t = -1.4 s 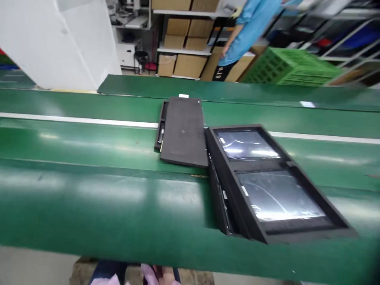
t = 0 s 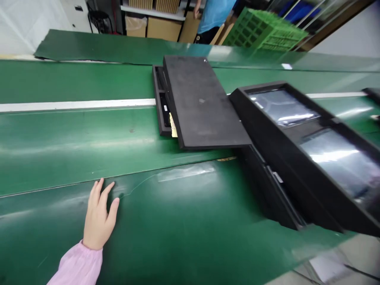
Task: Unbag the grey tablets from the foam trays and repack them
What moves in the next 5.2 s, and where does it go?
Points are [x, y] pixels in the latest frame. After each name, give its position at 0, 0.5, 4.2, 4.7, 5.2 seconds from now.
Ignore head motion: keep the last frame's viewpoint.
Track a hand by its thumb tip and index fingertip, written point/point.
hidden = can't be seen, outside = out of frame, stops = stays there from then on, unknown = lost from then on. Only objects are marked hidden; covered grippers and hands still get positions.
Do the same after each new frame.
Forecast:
flat black foam lid: [202, 101] [202, 101] [115, 201] [134, 162] [156, 117]
black foam base pad: hidden hidden hidden [59, 258] [56, 266]
grey tablet in clear bag: hidden hidden outside [11, 229] outside
left hand: [115, 197]/[114, 184] [119, 205]/[117, 187] unknown

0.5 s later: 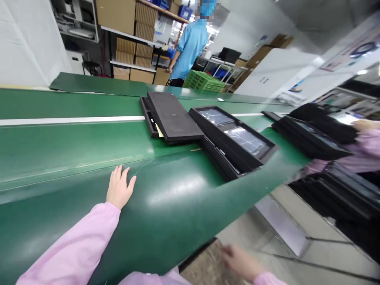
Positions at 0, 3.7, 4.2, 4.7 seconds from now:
flat black foam lid: [173, 116] [116, 200] [134, 160] [149, 126]
grey tablet in clear bag: hidden [25, 184] [35, 211] [27, 224]
right hand: [210, 236]/[215, 240] [133, 173]/[139, 169] unknown

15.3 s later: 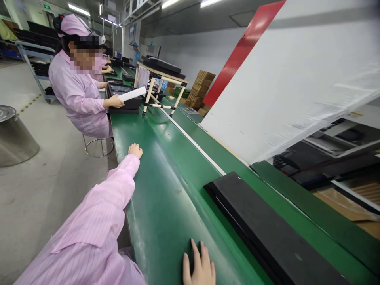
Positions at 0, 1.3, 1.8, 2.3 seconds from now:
black foam tray with two bagged tablets: [123, 90] [123, 90] [123, 90] [147, 136]
stack of black foam trays with tablets: hidden [102, 133] [102, 133] [149, 157]
left hand: [141, 148]/[138, 145] outside [93, 190]/[97, 186] [112, 153]/[113, 155]

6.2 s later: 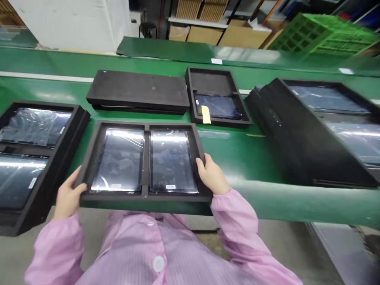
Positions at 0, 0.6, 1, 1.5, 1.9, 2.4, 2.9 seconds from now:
black foam tray with one tablet: [216, 96] [216, 96] [216, 96] [216, 96] [216, 96] [213, 96] [195, 98]
yellow paper label: [205, 115] [205, 115] [204, 113] [147, 88] stops
black foam tray with two bagged tablets: [146, 162] [146, 152] [149, 156] [149, 157] [148, 157] [147, 155] [149, 153]
left hand: [84, 185]/[80, 168] [95, 176]/[85, 164] [94, 176]/[86, 166] [94, 176]/[88, 167] [95, 175]/[86, 166] [128, 190]/[129, 184] [108, 187]/[109, 187]
right hand: [199, 160]/[199, 156] [196, 154]/[196, 156] [205, 114]/[206, 118] [148, 95]/[149, 96] [179, 103]/[180, 99] [213, 122]/[213, 118] [173, 117]/[172, 111]

